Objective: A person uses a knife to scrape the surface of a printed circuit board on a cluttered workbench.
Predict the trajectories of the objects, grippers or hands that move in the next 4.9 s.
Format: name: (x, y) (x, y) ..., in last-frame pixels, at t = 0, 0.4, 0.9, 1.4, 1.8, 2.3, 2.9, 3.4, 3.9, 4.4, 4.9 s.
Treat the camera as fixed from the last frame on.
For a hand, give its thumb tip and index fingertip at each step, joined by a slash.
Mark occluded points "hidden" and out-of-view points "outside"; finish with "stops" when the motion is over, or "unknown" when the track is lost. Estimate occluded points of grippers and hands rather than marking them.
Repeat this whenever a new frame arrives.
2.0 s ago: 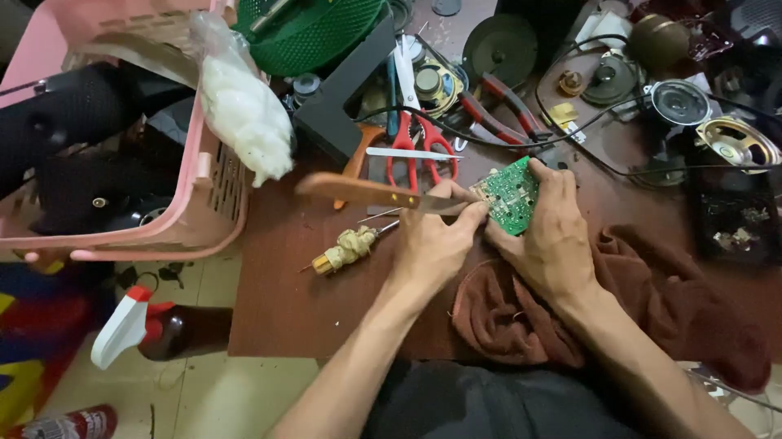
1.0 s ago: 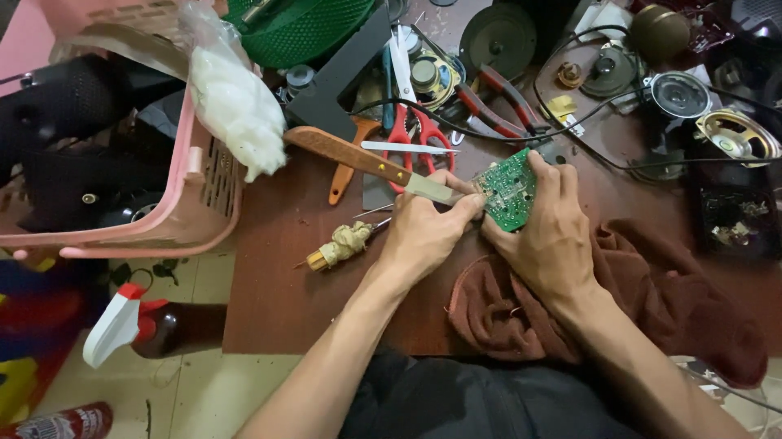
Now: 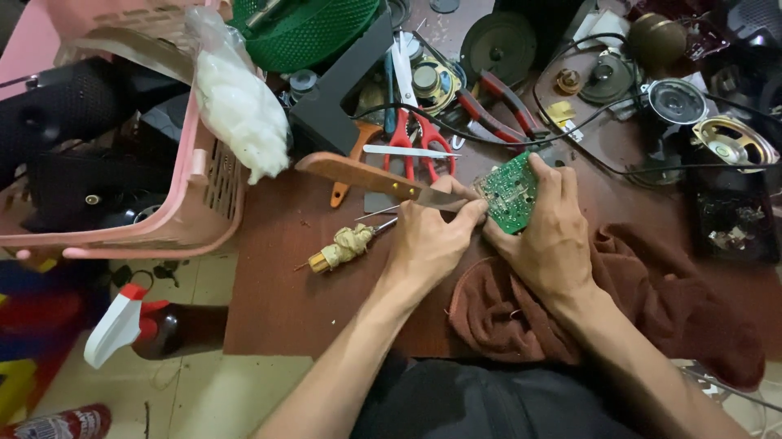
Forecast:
wooden-handled knife: (390, 184) (390, 181) (392, 179) (391, 184) (391, 181) (392, 150) (392, 172) (389, 163) (382, 182) (390, 184) (389, 180)

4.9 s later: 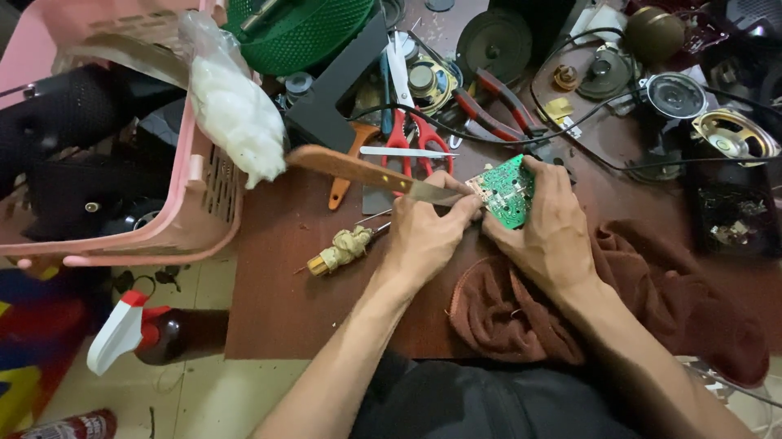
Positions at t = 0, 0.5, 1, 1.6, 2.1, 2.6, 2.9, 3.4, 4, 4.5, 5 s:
wooden-handled knife: (385, 179) (384, 176) (386, 178) (386, 184) (384, 178) (389, 173) (383, 184) (382, 181) (380, 177) (372, 180) (402, 219)

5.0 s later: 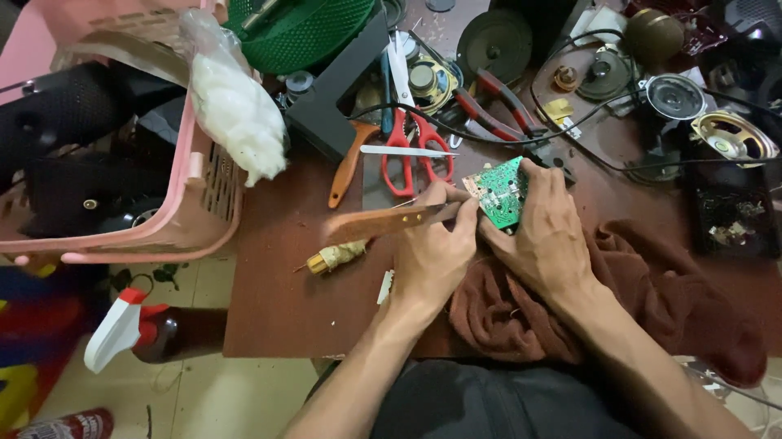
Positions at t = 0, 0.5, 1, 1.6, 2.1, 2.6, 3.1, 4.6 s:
wooden-handled knife: (403, 218) (423, 232) (428, 231) (345, 183) (349, 194) stops
green circuit board: (497, 191) (498, 190) (498, 192) (524, 198) (519, 195) stops
metal tweezers: (406, 151) (406, 151) (406, 151) (406, 151) (428, 151) (419, 158) (399, 170) (408, 141)
left hand: (473, 201)/(472, 203) (473, 202)/(472, 208) (480, 200)/(478, 203) (448, 173)/(436, 186) (419, 148)/(407, 160) (406, 168)/(401, 157) (412, 175)/(414, 170) (427, 149)/(434, 143)
right hand: (488, 220)/(524, 161) (486, 219)/(523, 159) (486, 216)/(525, 158) (517, 231)/(543, 160) (517, 230)/(541, 156) (514, 236)/(538, 160) stops

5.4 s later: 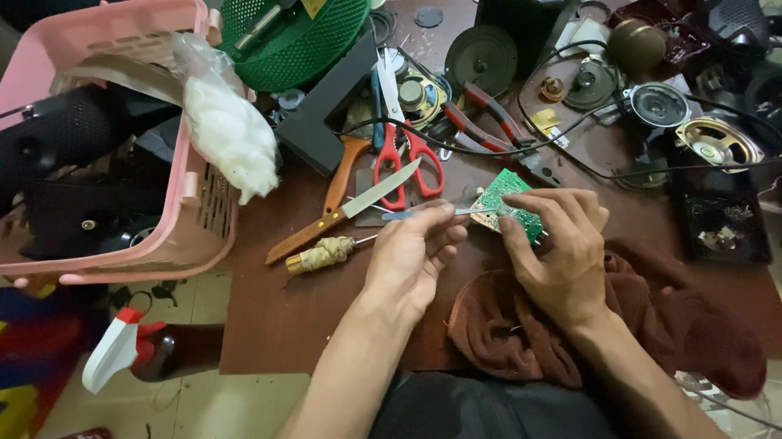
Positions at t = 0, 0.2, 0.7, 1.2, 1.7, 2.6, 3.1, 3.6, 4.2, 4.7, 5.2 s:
green circuit board: (507, 206) (508, 205) (507, 206) (507, 206) (507, 208) (507, 206) (511, 210) (506, 208) (494, 197) stops
metal tweezers: (437, 213) (432, 214) (430, 215) (428, 214) (430, 213) (442, 211) (453, 224) (448, 230) (432, 207) stops
left hand: (452, 207)/(445, 204) (451, 210)/(443, 205) (447, 212)/(440, 206) (444, 211)/(436, 205) (443, 210)/(436, 205) (471, 214)/(468, 201) (479, 229)/(480, 224) (471, 230)/(474, 223) (453, 205)/(455, 204) stops
right hand: (501, 216)/(505, 197) (503, 216)/(504, 195) (522, 207)/(518, 199) (530, 199)/(528, 201) (493, 222)/(508, 204) (505, 217)/(508, 216) (496, 241)/(531, 186) (491, 238)/(534, 188) (474, 221)/(530, 181) (464, 216)/(525, 181) (468, 215)/(526, 180)

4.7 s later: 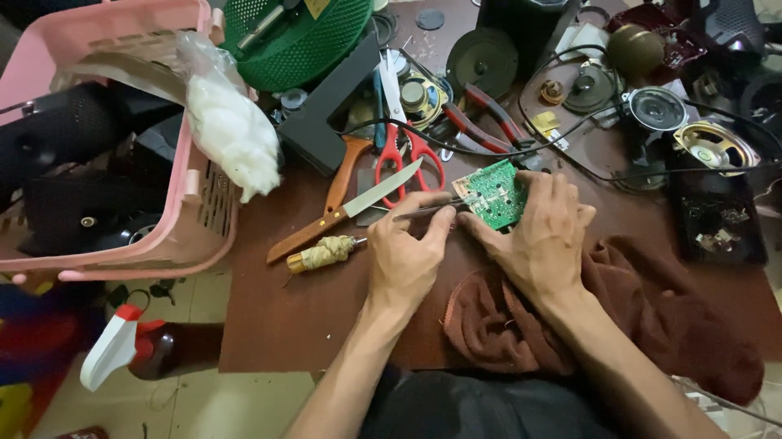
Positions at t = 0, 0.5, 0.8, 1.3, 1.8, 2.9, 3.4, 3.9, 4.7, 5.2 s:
metal tweezers: (430, 210) (435, 206) (435, 207) (429, 205) (433, 206) (397, 207) (422, 205) (425, 205) stops
left hand: (448, 212)/(452, 199) (449, 208)/(455, 204) (452, 206)/(457, 203) (447, 202)/(452, 201) (451, 207)/(455, 204) (420, 212)/(420, 208) (461, 204)/(454, 197) (458, 200)/(453, 196) (462, 205)/(456, 204) (456, 205)/(453, 205)
right hand: (464, 215)/(524, 181) (468, 215)/(526, 181) (470, 212)/(524, 177) (467, 215)/(526, 178) (472, 215)/(529, 180) (499, 194)/(506, 189) (490, 205)/(490, 195) (487, 203)/(496, 197) (471, 218)/(518, 171) (470, 217)/(517, 171)

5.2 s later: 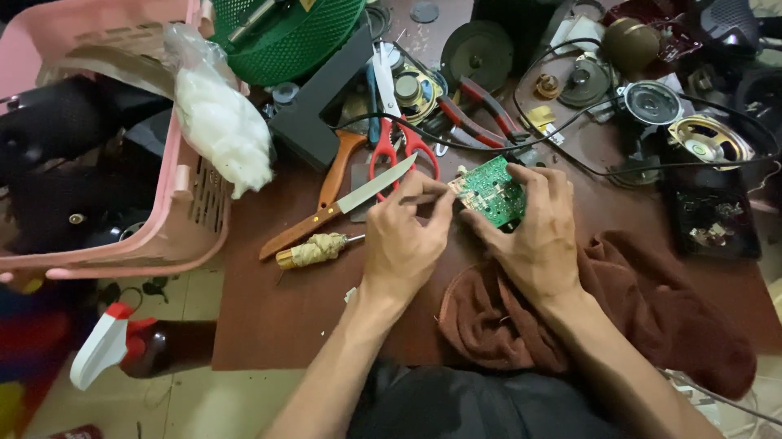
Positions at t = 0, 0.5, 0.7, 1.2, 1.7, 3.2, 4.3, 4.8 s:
wooden-handled knife: (337, 207) (337, 207) (337, 207) (337, 207) (337, 207) (337, 207) (450, 233) (399, 247)
metal tweezers: (426, 199) (419, 199) (426, 204) (444, 230) (366, 188) (600, 195) (594, 191) (594, 191)
left hand: (452, 199)/(448, 200) (454, 196)/(444, 193) (455, 206)/(451, 204) (469, 219)/(468, 218) (398, 178)/(396, 182) (422, 217)/(427, 196) (453, 235)/(463, 234) (494, 235)/(488, 217)
right hand: (466, 212)/(513, 165) (465, 210)/(514, 164) (465, 209)/(513, 164) (467, 211)/(511, 164) (476, 211)/(520, 160) (610, 208)/(618, 215) (489, 214)/(483, 184) (499, 197)/(492, 204)

